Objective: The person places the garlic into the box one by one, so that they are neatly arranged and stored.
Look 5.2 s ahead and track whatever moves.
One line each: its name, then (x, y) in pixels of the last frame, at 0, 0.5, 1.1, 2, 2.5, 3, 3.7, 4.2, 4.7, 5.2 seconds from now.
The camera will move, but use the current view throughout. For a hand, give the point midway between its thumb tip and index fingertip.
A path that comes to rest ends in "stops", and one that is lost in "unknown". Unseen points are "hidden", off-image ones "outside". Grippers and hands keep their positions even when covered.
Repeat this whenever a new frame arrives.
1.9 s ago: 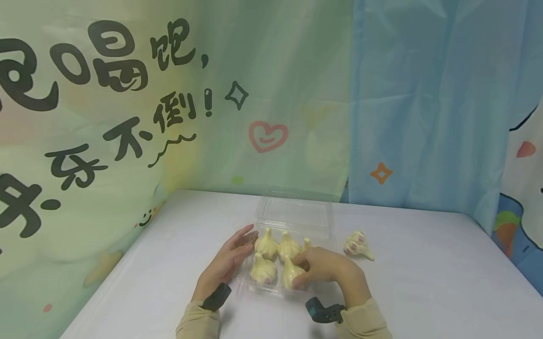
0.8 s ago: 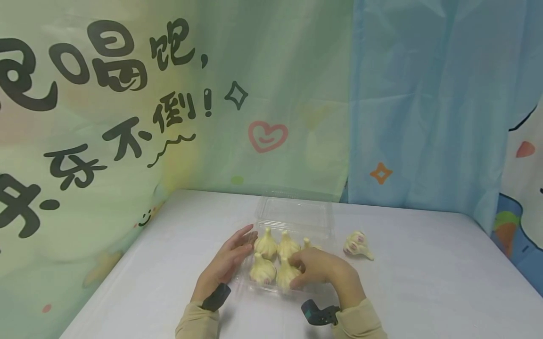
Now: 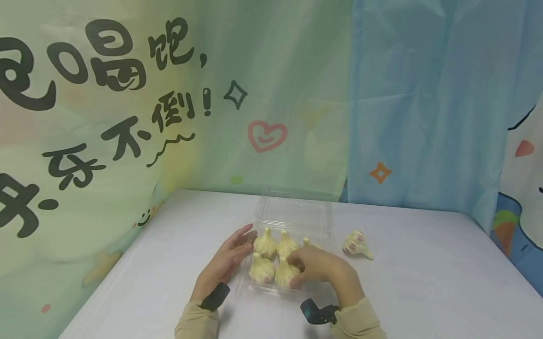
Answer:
right hand: (298, 275) (296, 272) (297, 274) (298, 270) (299, 264) (323, 247) (356, 227) (353, 236) stops

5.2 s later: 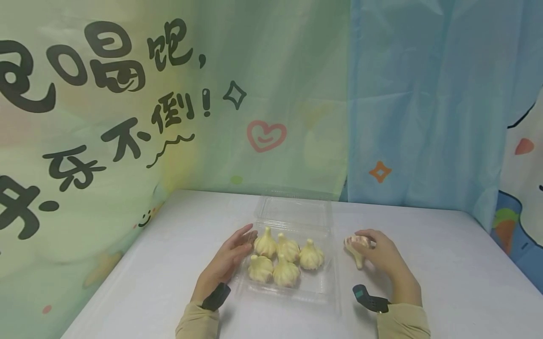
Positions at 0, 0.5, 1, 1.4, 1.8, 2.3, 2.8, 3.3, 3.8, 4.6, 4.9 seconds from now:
garlic bulb: (356, 248) (355, 248) (357, 247) (358, 246) (362, 243) (364, 244) (360, 245) (360, 243) (357, 236) (333, 242) (323, 252)
right hand: (357, 236) (357, 235) (360, 241) (363, 240) (363, 239) (366, 239) (365, 240) (364, 239) (359, 232) (337, 238) (329, 247)

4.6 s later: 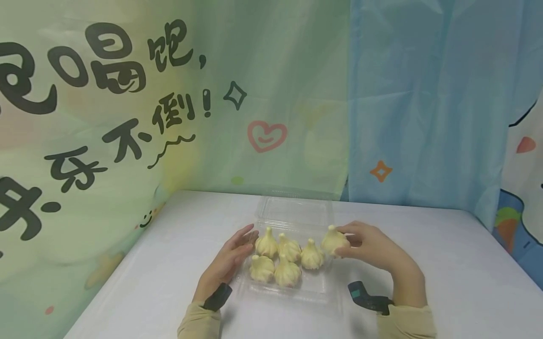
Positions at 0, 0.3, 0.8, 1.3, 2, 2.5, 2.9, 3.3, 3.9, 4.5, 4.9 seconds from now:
garlic bulb: (334, 242) (324, 252) (316, 265) (314, 272) (312, 280) stops
right hand: (338, 238) (330, 246) (323, 260) (320, 267) (321, 272) (320, 271) (332, 233) (342, 222) (335, 223) (335, 217) (334, 215)

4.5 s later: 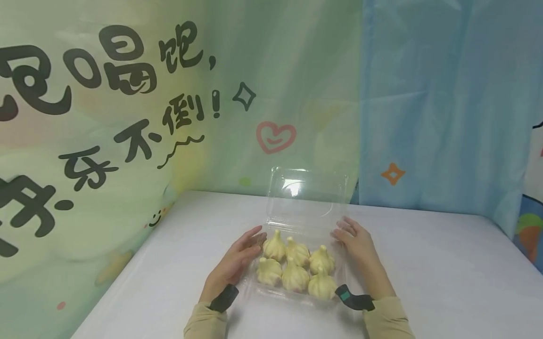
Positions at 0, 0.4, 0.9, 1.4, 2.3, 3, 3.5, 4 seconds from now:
garlic bulb: (295, 278) (295, 278) (295, 278) (295, 278) (294, 280) (299, 271) (304, 266) (308, 268)
garlic bulb: (322, 287) (322, 287) (322, 287) (322, 287) (321, 289) (327, 279) (332, 272) (335, 273)
clear plastic clamshell box: (299, 264) (299, 264) (298, 263) (297, 264) (298, 266) (302, 258) (307, 252) (310, 253)
left hand: (268, 236) (267, 235) (265, 233) (264, 230) (260, 248) (265, 250) (271, 246) (274, 249)
right hand: (345, 221) (343, 219) (343, 225) (341, 234) (350, 249) (353, 257) stops

